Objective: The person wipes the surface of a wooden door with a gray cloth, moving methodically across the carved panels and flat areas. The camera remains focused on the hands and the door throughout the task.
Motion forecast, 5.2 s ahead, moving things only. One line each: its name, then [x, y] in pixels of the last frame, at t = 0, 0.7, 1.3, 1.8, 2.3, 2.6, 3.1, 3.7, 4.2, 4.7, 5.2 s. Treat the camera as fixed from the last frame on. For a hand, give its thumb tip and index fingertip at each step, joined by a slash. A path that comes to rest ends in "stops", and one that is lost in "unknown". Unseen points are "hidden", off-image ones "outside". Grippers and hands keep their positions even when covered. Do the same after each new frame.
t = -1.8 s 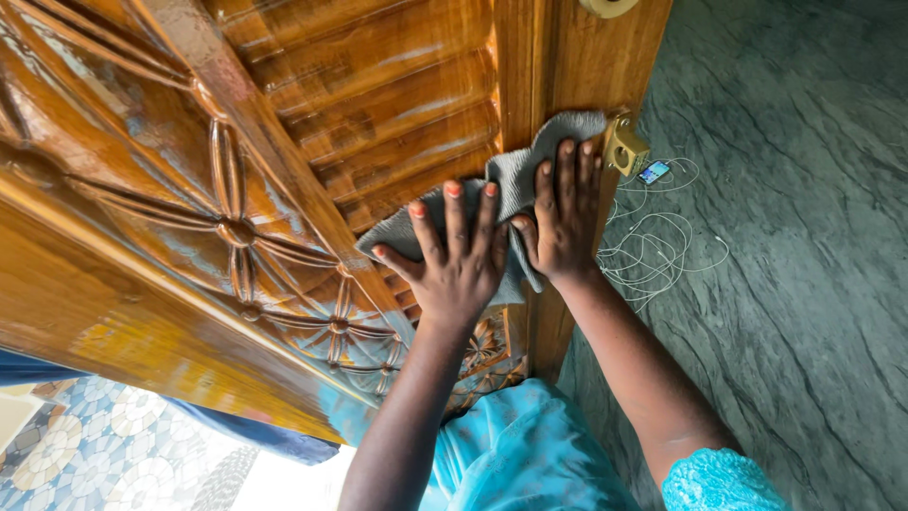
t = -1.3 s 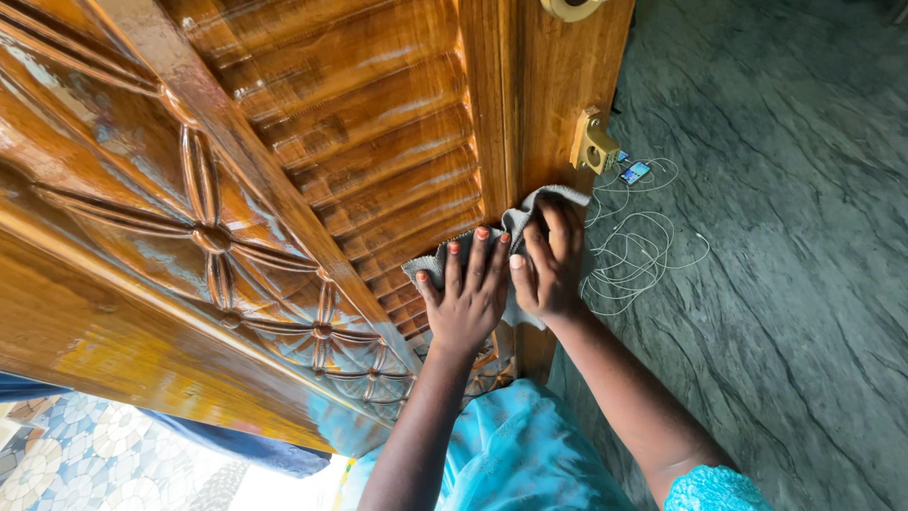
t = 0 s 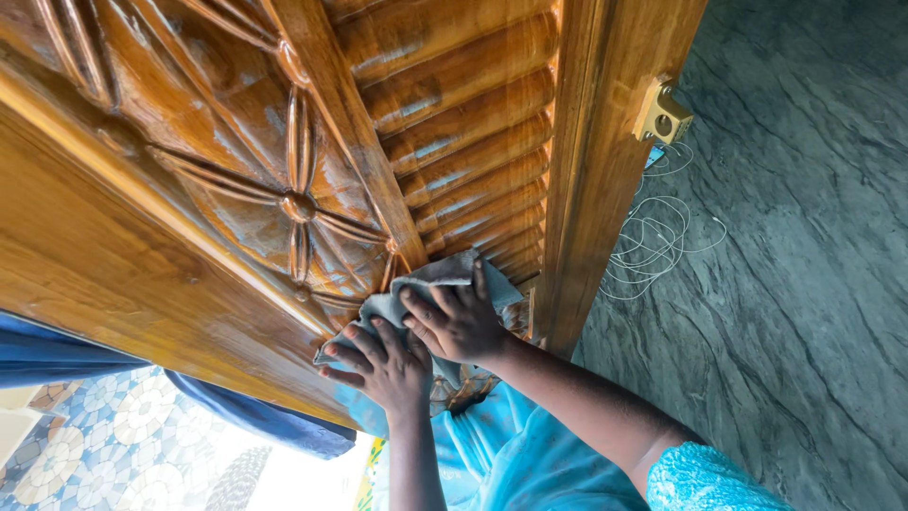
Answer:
gray cloth: [416, 309] [445, 285] [533, 251] [541, 266] [491, 298] [454, 321] [452, 328] [503, 309] [545, 300] [560, 274] [558, 260]
left hand: [408, 326]/[372, 317] [449, 304]/[396, 294] [527, 277]/[519, 245] [528, 296]/[534, 266] [485, 315]/[468, 297] [449, 336]/[427, 325] [451, 353]/[425, 340] [503, 341]/[490, 316] [537, 334]/[537, 303] [551, 304]/[545, 276] [529, 278]/[523, 250]
right hand: [408, 325]/[402, 290] [442, 298]/[443, 257] [540, 252]/[555, 212] [554, 267]/[572, 237] [497, 300]/[509, 269] [450, 332]/[453, 303] [443, 348]/[435, 325] [504, 315]/[519, 285] [551, 301]/[573, 271] [573, 274]/[594, 244] [602, 230]/[593, 219]

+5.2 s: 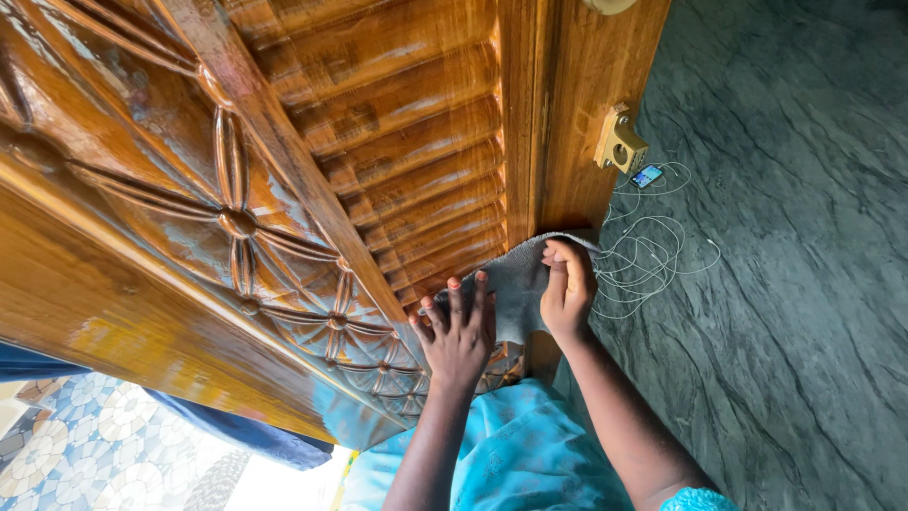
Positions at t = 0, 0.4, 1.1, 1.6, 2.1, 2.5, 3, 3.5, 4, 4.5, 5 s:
gray cloth: [515, 284] [514, 283] [518, 267] [499, 209] [480, 154] [501, 185] [516, 194] [507, 159] [442, 197] [288, 241] [166, 307]
left hand: [489, 299]/[480, 272] [479, 312]/[482, 281] [517, 294]/[486, 262] [503, 226]/[463, 182] [493, 175]/[464, 114] [510, 207]/[491, 154] [515, 226]/[508, 179] [511, 193]/[496, 136] [441, 217]/[399, 162] [304, 271]/[221, 225] [194, 330]/[87, 300]
right hand: [559, 255]/[549, 243] [562, 256]/[553, 252] [549, 240]/[556, 230] [526, 206]/[548, 164] [517, 168]/[558, 117] [526, 192]/[555, 133] [529, 199]/[560, 151] [531, 162]/[572, 91] [454, 197]/[475, 128] [303, 261]/[296, 192] [185, 329]/[144, 278]

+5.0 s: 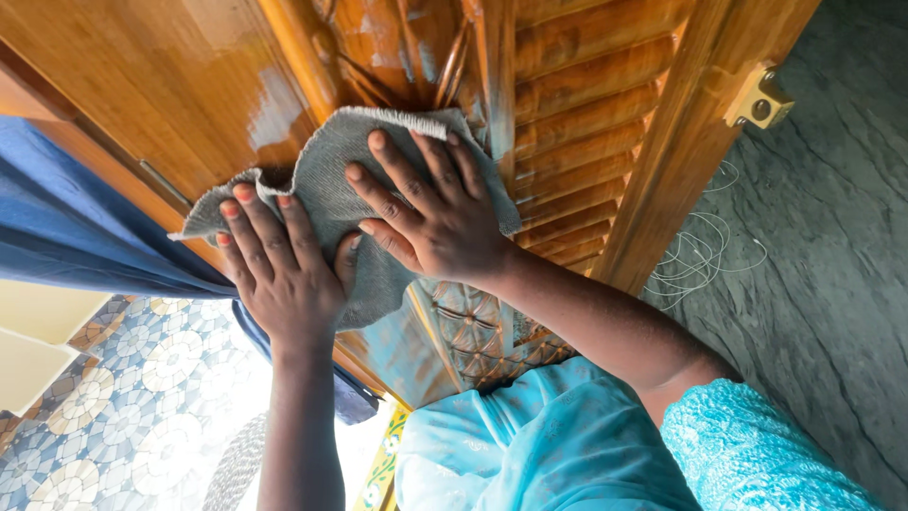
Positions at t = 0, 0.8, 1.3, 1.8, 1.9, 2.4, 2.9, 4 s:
gray cloth: [348, 206] [398, 291] [387, 227] [442, 202] [461, 193] [582, 169] [651, 179] [580, 204]
left hand: [355, 235]/[279, 193] [398, 311]/[349, 297] [406, 265]/[346, 222] [467, 241]/[404, 196] [489, 235]/[430, 188] [608, 212]/[572, 158] [662, 218]/[637, 179] [567, 229]/[554, 199]
right hand: [365, 226]/[352, 171] [398, 299]/[384, 269] [395, 258]/[389, 209] [452, 234]/[474, 168] [472, 226]/[502, 159] [588, 182]/[624, 120] [653, 186]/[681, 141] [584, 219]/[609, 173]

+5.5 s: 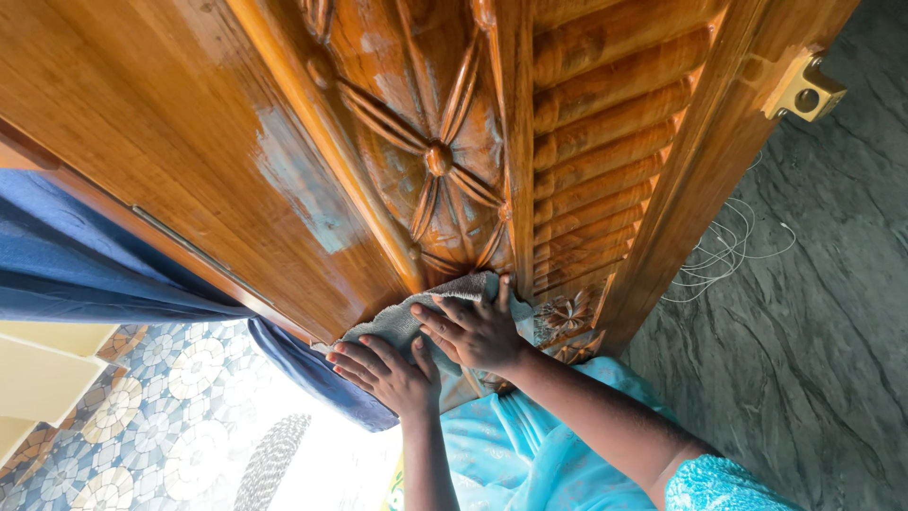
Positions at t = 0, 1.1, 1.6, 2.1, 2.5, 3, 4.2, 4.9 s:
gray cloth: [421, 326] [552, 259] [639, 243] [643, 258] [637, 264] [608, 272] [469, 314] [440, 337]
left hand: [418, 338]/[361, 338] [557, 294]/[526, 262] [634, 283]/[624, 243] [640, 299]/[632, 259] [624, 305]/[615, 270] [598, 307]/[576, 281] [460, 327]/[406, 317] [425, 347]/[373, 355]
right hand: [423, 334]/[414, 310] [568, 258]/[593, 211] [647, 237]/[677, 188] [655, 255]/[684, 221] [652, 262]/[694, 227] [619, 273]/[665, 231] [483, 328]/[494, 290] [450, 353]/[441, 328]

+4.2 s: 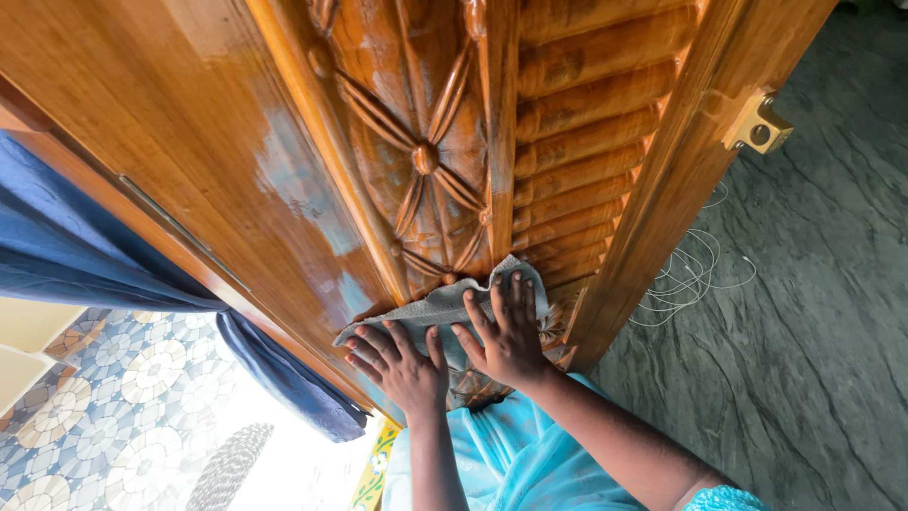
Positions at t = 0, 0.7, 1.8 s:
gray cloth: [444, 315] [415, 338] [465, 322]
left hand: [435, 329]/[384, 316] [401, 348]/[349, 353] [461, 341]/[420, 332]
right hand: [457, 329]/[469, 292] [424, 354]/[416, 327] [472, 339]/[483, 303]

